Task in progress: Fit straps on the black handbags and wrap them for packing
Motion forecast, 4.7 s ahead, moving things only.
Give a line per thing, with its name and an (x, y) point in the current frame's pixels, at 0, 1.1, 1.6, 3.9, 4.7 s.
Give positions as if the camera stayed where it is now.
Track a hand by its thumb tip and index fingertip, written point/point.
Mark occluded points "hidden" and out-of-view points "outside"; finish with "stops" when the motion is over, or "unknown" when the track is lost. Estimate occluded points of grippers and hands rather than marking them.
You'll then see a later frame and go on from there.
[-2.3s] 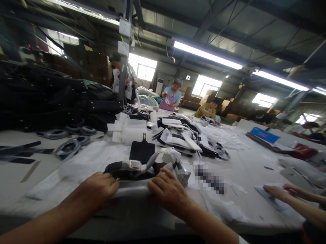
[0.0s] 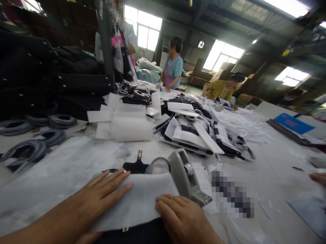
black handbag with gold clasp: (131, 220) (123, 241) (122, 240) (126, 235) (126, 231)
thin white wrapping sheet: (133, 201) (123, 230) (124, 232) (125, 225) (124, 225)
left hand: (99, 220)/(128, 189) outside outside outside/(124, 235) outside/(126, 238)
right hand: (164, 212)/(155, 208) outside outside outside/(126, 227) (129, 233)/(133, 229)

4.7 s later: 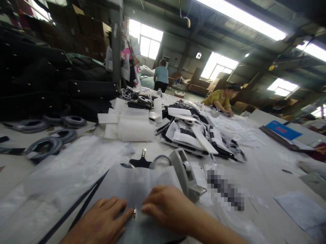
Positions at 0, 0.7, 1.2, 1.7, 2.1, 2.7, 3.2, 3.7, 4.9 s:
black handbag with gold clasp: (134, 213) (140, 198) (146, 189) (143, 185) (141, 183) (137, 181) (139, 187) (145, 219) outside
thin white wrapping sheet: (135, 203) (146, 192) (152, 184) (149, 179) (139, 178) (139, 178) (140, 187) (148, 225) outside
coiled strap in plastic wrap: hidden (154, 165) (142, 162) (140, 160) (139, 159) (133, 146) hidden hidden hidden
right hand: (140, 208)/(142, 209) (156, 169)/(146, 148) (159, 147)/(158, 147) (154, 143)/(154, 145) (150, 156)/(149, 159) (147, 162)/(142, 160) (150, 162)/(145, 166) (151, 162)/(147, 158) outside/(153, 243)

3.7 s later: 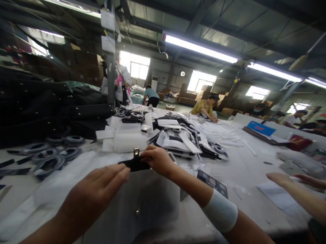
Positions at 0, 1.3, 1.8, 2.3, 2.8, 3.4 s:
black handbag with gold clasp: (138, 197) (138, 231) (137, 216) (138, 215) (132, 217) (133, 216)
thin white wrapping sheet: (140, 203) outside (142, 238) (140, 236) (132, 243) (136, 202)
right hand: (141, 160)/(138, 157) (146, 218)/(141, 201) (144, 237)/(141, 207) (156, 212)/(155, 197) (154, 206)/(155, 198) (155, 197)/(155, 187)

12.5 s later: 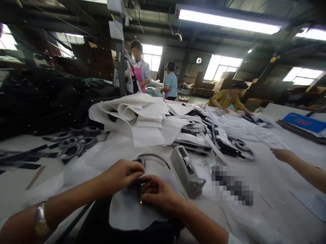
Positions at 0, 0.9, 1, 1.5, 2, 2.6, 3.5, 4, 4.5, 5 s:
black handbag with gold clasp: (138, 210) (141, 222) (141, 224) (141, 225) (142, 223) (143, 222) (142, 222) (143, 224) (145, 223) (145, 226)
thin white wrapping sheet: (140, 208) (141, 222) (141, 224) (141, 224) (142, 222) (143, 221) (142, 221) (143, 222) stops
left hand: (143, 172)/(146, 174) (142, 193)/(142, 196) (142, 195)/(142, 198) (142, 196)/(141, 201) (138, 200)/(137, 202) (143, 195)/(142, 197) (139, 190)/(140, 196) (144, 205)/(145, 199) (139, 203)/(146, 198) (143, 196)/(144, 193)
right hand: (141, 200)/(141, 180) (146, 208)/(145, 185) (146, 208)/(145, 185) (145, 208)/(144, 189) (143, 206)/(145, 186) (142, 209)/(145, 184) (142, 210)/(144, 186) (148, 199)/(145, 185) (145, 201)/(145, 188) (144, 205)/(144, 188)

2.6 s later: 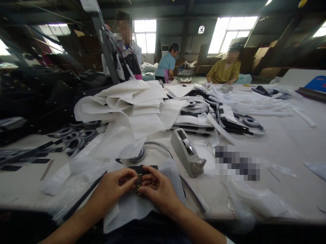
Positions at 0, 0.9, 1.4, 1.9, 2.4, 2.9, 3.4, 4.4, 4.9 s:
black handbag with gold clasp: (140, 202) (140, 202) (139, 204) (141, 204) (140, 206) (139, 205) (139, 200) (130, 201) (131, 200)
thin white wrapping sheet: (140, 201) (140, 201) (139, 202) (141, 201) (141, 202) (139, 202) (139, 196) (134, 198) (134, 200)
left hand: (139, 179)/(139, 181) (136, 174)/(137, 179) (140, 188)/(141, 182) (133, 186)/(140, 181) (136, 180)/(138, 177) (137, 184)/(137, 178) (141, 167)/(144, 166) (138, 174)/(141, 177) (140, 177)/(140, 180)
right hand: (138, 192)/(142, 169) (139, 192)/(141, 170) (143, 182)/(141, 169) (140, 184)/(141, 172) (139, 188)/(140, 173) (140, 185)/(140, 173) (143, 169)/(140, 173) (145, 175)/(143, 175) (144, 180)/(140, 174)

